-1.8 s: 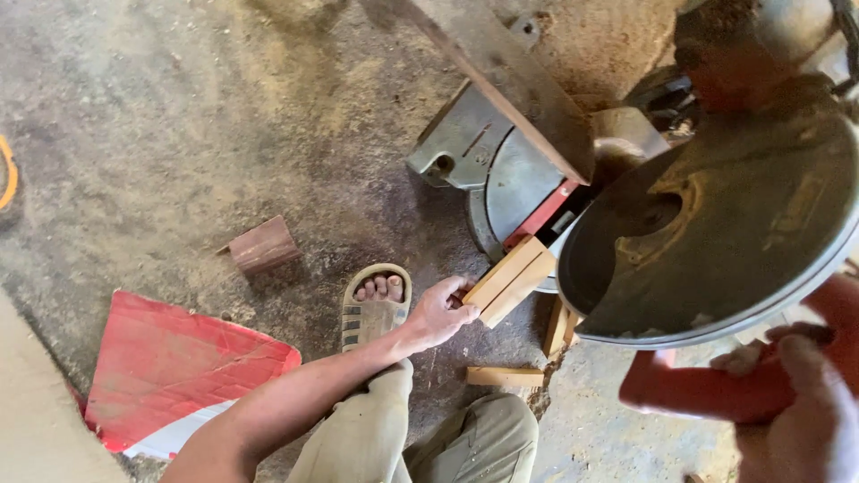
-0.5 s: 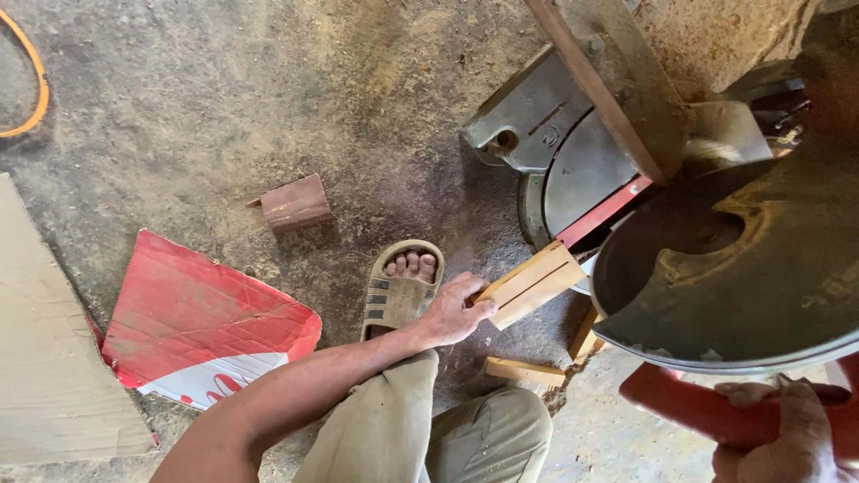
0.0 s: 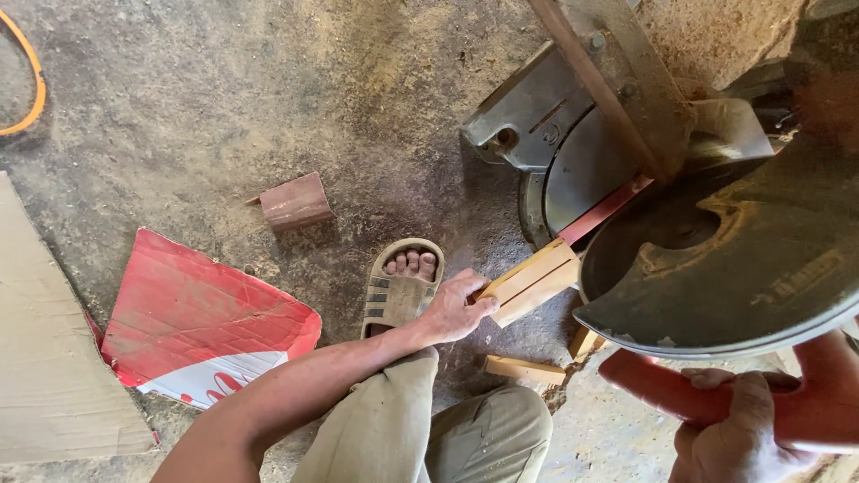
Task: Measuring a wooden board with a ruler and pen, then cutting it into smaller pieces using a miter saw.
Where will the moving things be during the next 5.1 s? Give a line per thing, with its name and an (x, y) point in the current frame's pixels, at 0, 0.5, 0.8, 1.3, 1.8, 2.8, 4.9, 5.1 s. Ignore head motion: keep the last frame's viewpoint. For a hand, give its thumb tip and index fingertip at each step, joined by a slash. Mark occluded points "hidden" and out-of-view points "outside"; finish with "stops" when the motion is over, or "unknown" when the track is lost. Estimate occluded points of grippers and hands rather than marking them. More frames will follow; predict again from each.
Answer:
light wooden block: (530, 282) (529, 282) (528, 280) (528, 280) (529, 279) (532, 273) (599, 196) (602, 195)
miter saw with red handle: (732, 248) (726, 244) (724, 243) (720, 243) (721, 242) (719, 240) (823, 255) (815, 257)
left hand: (495, 299)/(491, 304) (494, 298)/(495, 300) (494, 297)/(496, 297) (494, 297)/(496, 295) (495, 298)/(492, 295) (499, 288)/(502, 283) (562, 206)/(561, 181) (561, 204)/(577, 180)
right hand: (736, 378)/(803, 330) (723, 378)/(766, 347) (720, 375)/(757, 346) (714, 373)/(770, 350) (714, 370)/(762, 355) (701, 369)/(733, 365) outside outside

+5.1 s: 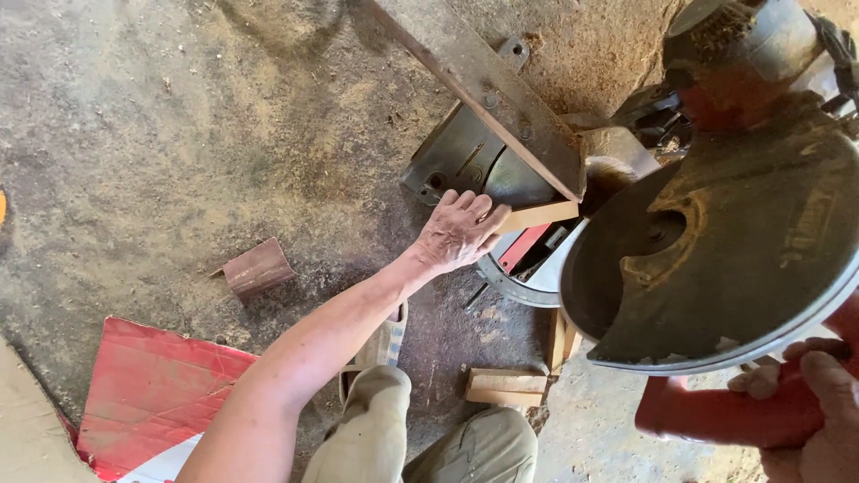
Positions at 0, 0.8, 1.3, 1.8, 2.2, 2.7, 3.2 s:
miter saw with red handle: (705, 244) (688, 248) (682, 245) (686, 245) (673, 244) (665, 244) (652, 243)
right hand: (806, 353)/(794, 359) (761, 362)/(767, 366) (743, 357)/(784, 311) (746, 350)/(757, 362) (727, 356)/(739, 349) (711, 354)/(736, 342) (685, 361)/(719, 324)

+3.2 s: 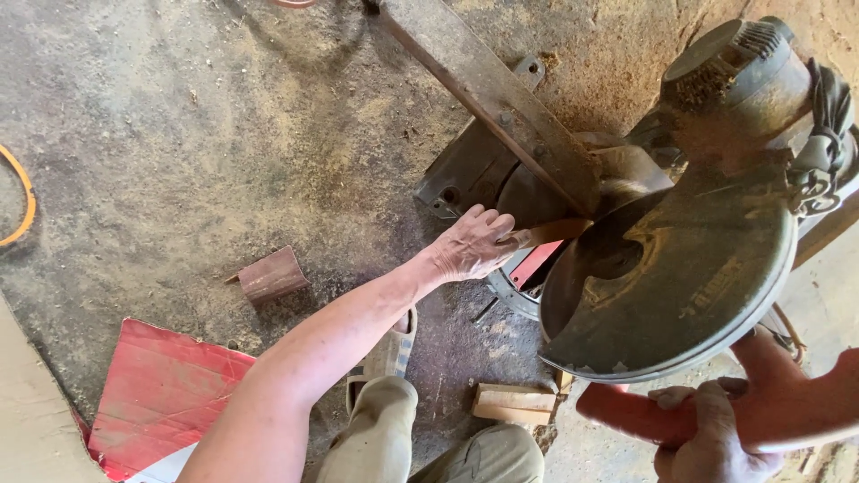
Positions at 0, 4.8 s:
miter saw with red handle: (667, 266) (763, 256)
right hand: (700, 388)/(736, 351) outside

